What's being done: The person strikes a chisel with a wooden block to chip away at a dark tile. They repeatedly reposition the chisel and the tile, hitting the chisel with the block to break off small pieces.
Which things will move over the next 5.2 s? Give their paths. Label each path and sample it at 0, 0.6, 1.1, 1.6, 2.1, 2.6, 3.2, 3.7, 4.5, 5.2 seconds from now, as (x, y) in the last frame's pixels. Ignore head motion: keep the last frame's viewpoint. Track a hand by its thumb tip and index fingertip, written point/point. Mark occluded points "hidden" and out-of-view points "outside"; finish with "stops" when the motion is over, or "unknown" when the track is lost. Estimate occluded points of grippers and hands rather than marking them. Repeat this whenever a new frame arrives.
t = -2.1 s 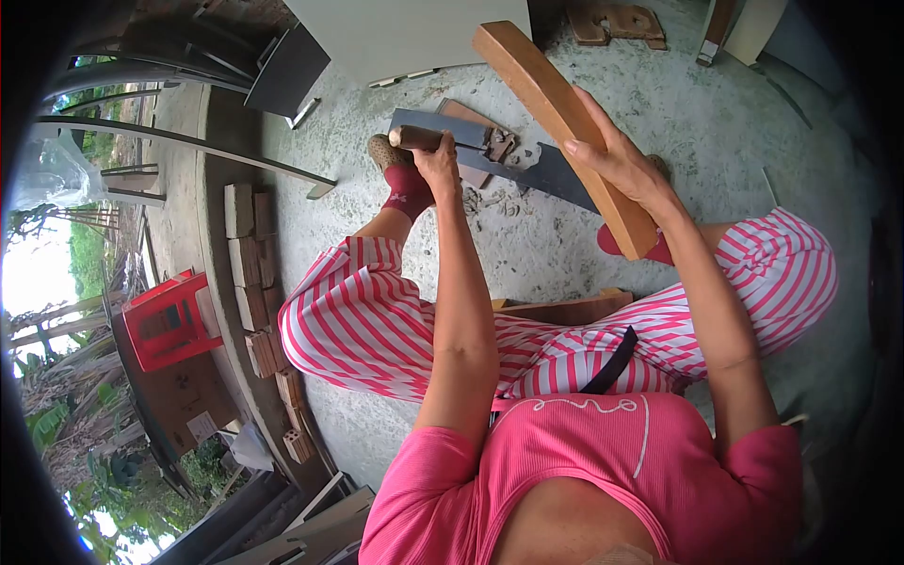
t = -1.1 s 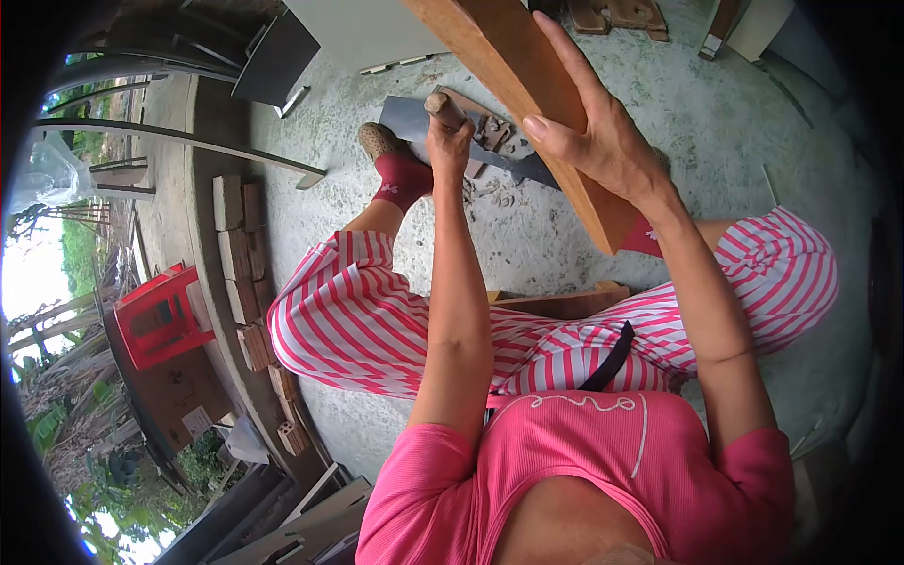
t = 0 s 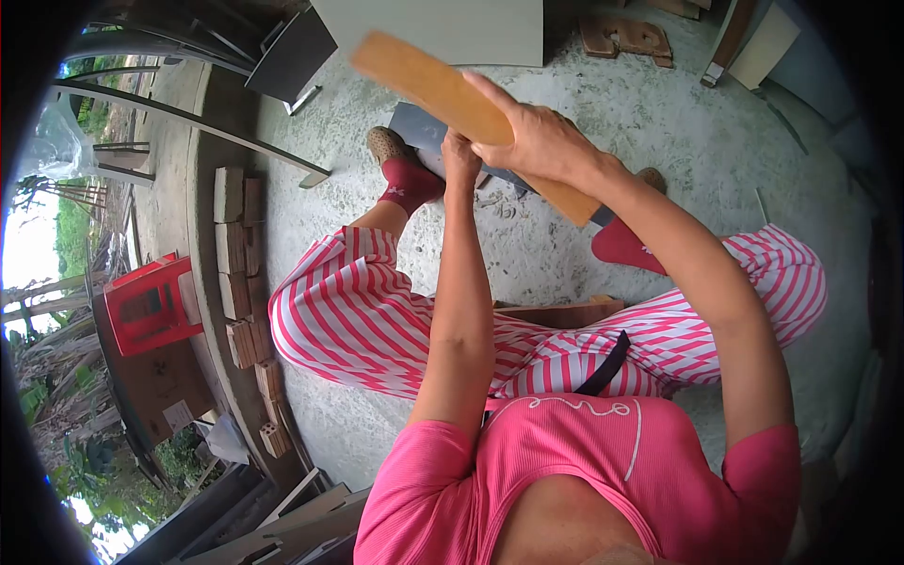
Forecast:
long wooden block: (477, 120) (581, 162) (568, 149) (568, 150) (564, 157) (561, 158) (464, 137) (451, 130) (444, 131) (495, 119)
wooden-handled chisel: (460, 141) (441, 136) (446, 130) (446, 131) (446, 131) (447, 130) hidden hidden (449, 150) (448, 132)
left hand: (485, 122)/(473, 111) (456, 128)/(444, 131) (464, 123)/(450, 127) (463, 125)/(445, 125) (464, 126)/(447, 126) (464, 125)/(447, 125) (459, 130)/(442, 122) (463, 130)/(452, 123) stops
right hand: (484, 154)/(473, 80) (581, 178)/(598, 125) (569, 176)/(586, 114) (569, 175)/(588, 116) (565, 181)/(582, 123) (559, 181)/(576, 120) (447, 147)/(434, 84) (452, 157)/(423, 91) (430, 154)/(408, 91) (485, 145)/(485, 81)

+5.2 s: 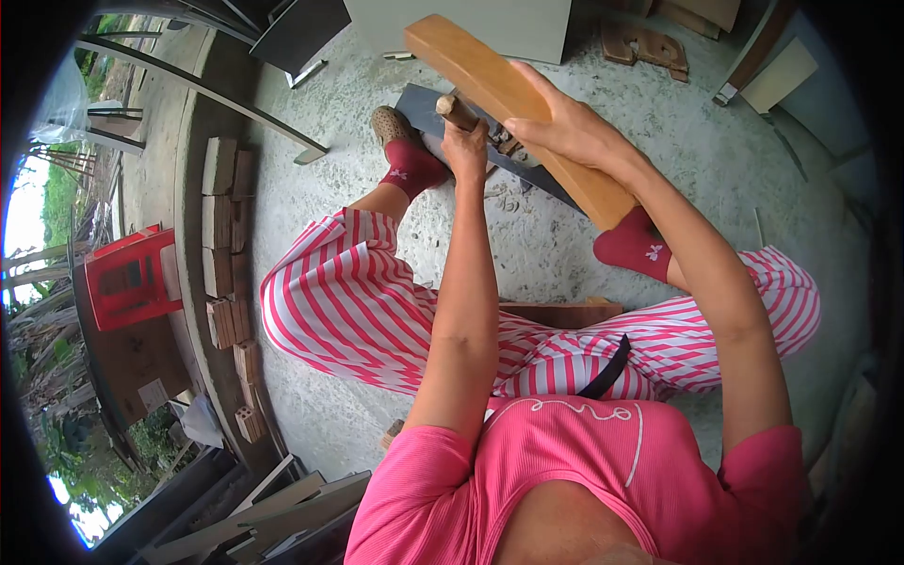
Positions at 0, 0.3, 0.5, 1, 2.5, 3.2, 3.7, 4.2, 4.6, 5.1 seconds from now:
long wooden block: (525, 110) (618, 137) (624, 147) (603, 160) (609, 156) (609, 147) (617, 143) (614, 152) (569, 182) (576, 183)
wooden-handled chisel: (463, 119) (438, 141) (434, 149) (435, 165) (456, 135) (470, 153) (463, 123) (457, 126) (472, 114) (454, 119)
left hand: (484, 118)/(469, 111) (455, 133)/(443, 132) (446, 140)/(438, 138) (435, 150)/(434, 153) (478, 122)/(467, 126) (486, 144)/(469, 141) (483, 116)/(468, 117) (474, 126)/(461, 119) (489, 116)/(475, 105) (472, 116)/(461, 112)
right hand: (515, 135)/(518, 70) (619, 146)/(629, 98) (626, 155)/(636, 113) (605, 173)/(610, 128) (606, 171)/(613, 124) (599, 160)/(609, 107) (609, 155)/(626, 90) (614, 165)/(641, 117) (567, 180)/(588, 161) unknown

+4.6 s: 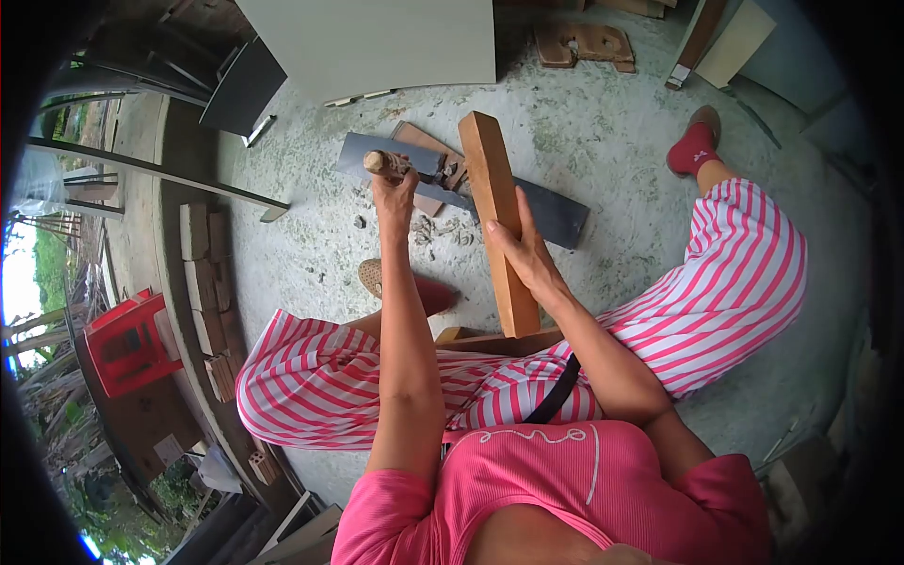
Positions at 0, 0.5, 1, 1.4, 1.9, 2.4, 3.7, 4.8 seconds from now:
long wooden block: (499, 223) (508, 220) (517, 218) (504, 188) (459, 212) (514, 194) (467, 211) (486, 214)
wooden-handled chisel: (398, 167) (384, 174) (407, 169) (411, 169) (409, 179) (379, 195) (396, 174) (395, 166)
left hand: (414, 166)/(401, 155) (400, 168)/(390, 164) (427, 165)/(417, 157) (428, 170)/(420, 159) (430, 173)/(421, 163) (376, 183)/(367, 187) (413, 166)/(393, 165) (411, 159)/(390, 156)

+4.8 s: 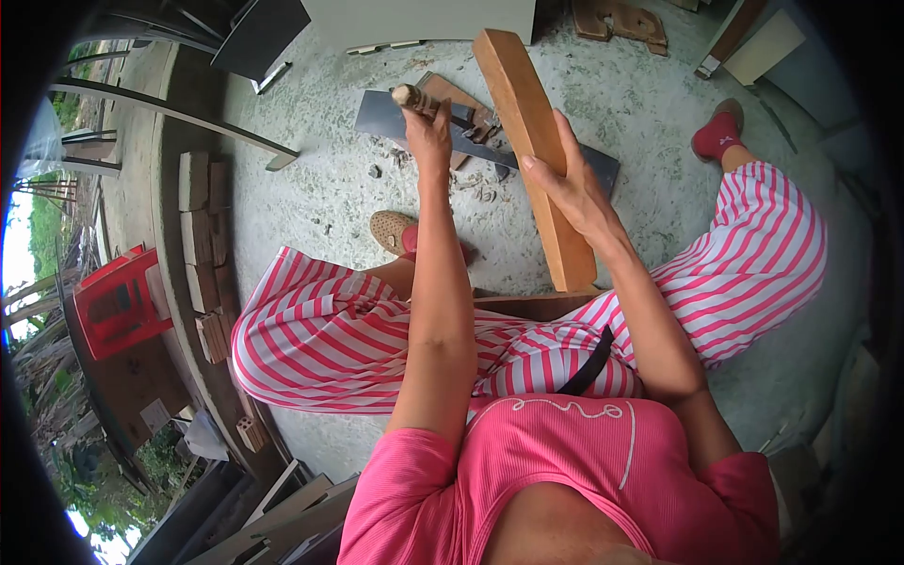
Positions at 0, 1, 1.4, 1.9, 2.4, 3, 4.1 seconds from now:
long wooden block: (537, 155) (573, 161) (568, 161) (561, 161) (555, 161) (504, 151) (548, 153)
wooden-handled chisel: (429, 107) (419, 167) (401, 141) (414, 120) (431, 112) (439, 111) (408, 158)
left hand: (447, 101)/(424, 97) (395, 159)/(410, 161) (395, 123)/(385, 131) (424, 105)/(403, 111) (449, 103)/(422, 104) (461, 105)/(438, 95) (388, 147)/(391, 155)
right hand: (525, 163)/(564, 114) (573, 164)/(592, 129) unknown

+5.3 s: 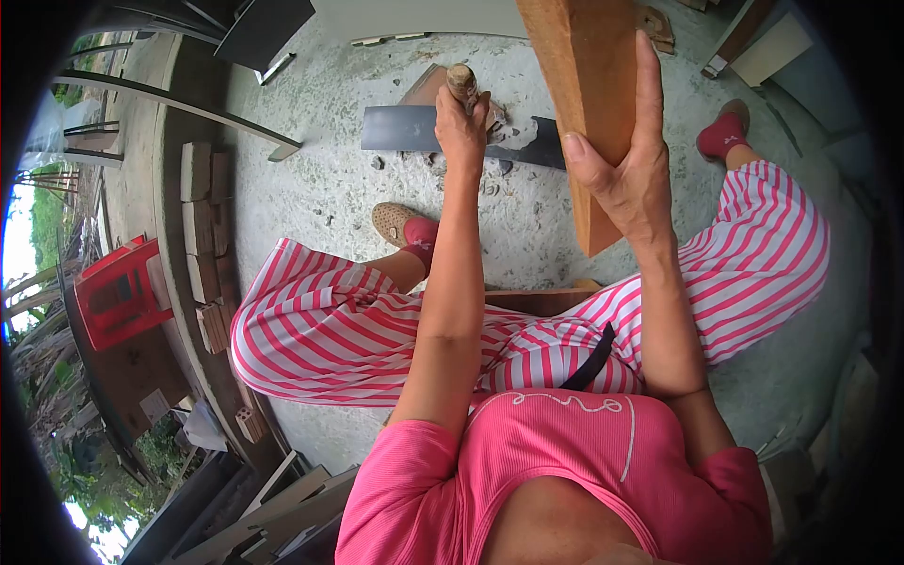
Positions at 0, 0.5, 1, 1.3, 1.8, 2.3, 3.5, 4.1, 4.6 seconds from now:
long wooden block: (593, 85) (546, 100) (557, 139) (554, 142) (566, 138) (573, 127) (512, 149) (560, 138) (653, 199)
wooden-handled chisel: (465, 93) (474, 92) (412, 120) (426, 161) (411, 117) (443, 106) (437, 102) (439, 100) (424, 113)
left hand: (487, 96)/(459, 92) (493, 100)/(468, 88) (416, 104)/(399, 107) (399, 147)/(406, 154) (410, 99)/(392, 105) (462, 97)/(434, 97) (459, 98)/(435, 95) (460, 99)/(438, 99) (440, 101)/(421, 107)
right hand: (565, 136)/(629, 40) (532, 141)/(578, 55) (543, 146)/(579, 100) (541, 150)/(576, 103) (555, 143)/(590, 103) (559, 145)/(598, 93) (513, 175)/(539, 94) (547, 146)/(583, 100) (639, 184)/(680, 192)

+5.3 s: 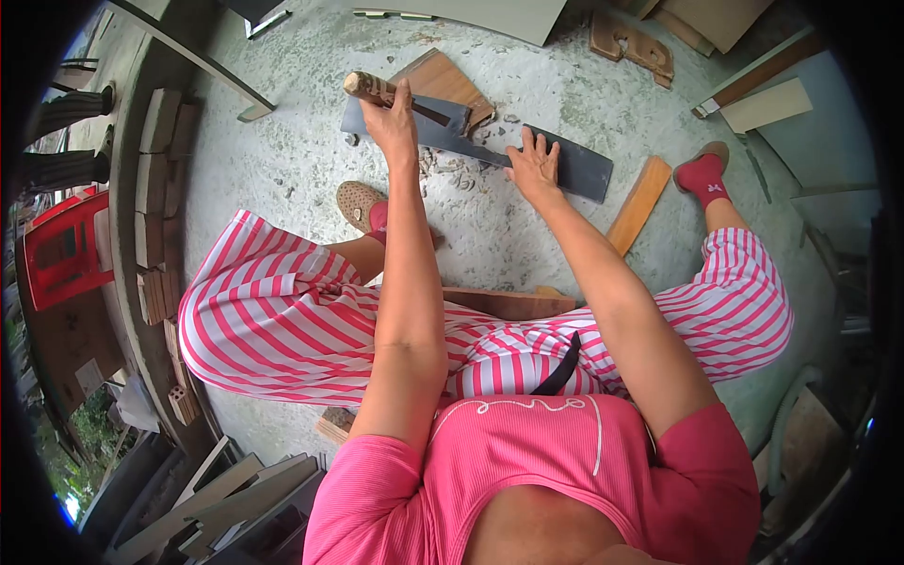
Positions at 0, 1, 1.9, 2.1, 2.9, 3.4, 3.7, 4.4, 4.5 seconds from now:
long wooden block: (636, 209) (649, 235) (655, 181) (688, 154) (674, 184) (670, 185) (657, 190) (665, 191) (706, 202)
wooden-handled chisel: (391, 96) (498, 72) (560, 100) (548, 91) (582, 121) (577, 124) (584, 123) stops
long dark notched tile: (483, 153) (563, 153) stops
left hand: (406, 83)/(390, 89) (520, 65)/(494, 60) (582, 106)/(561, 95) (574, 97)/(551, 83) (602, 137)/(579, 121) (596, 135)/(575, 116) (598, 141)/(579, 121) (608, 148)/(585, 122) (605, 148)/(581, 124)
right hand: (511, 170)/(515, 152) (650, 197)/(682, 198) (651, 170)/(667, 174) (711, 150)/(684, 131) (688, 181)/(691, 155) (683, 182)/(683, 159) (661, 180)/(680, 163) (669, 183)/(685, 161) (720, 189)/(724, 160)

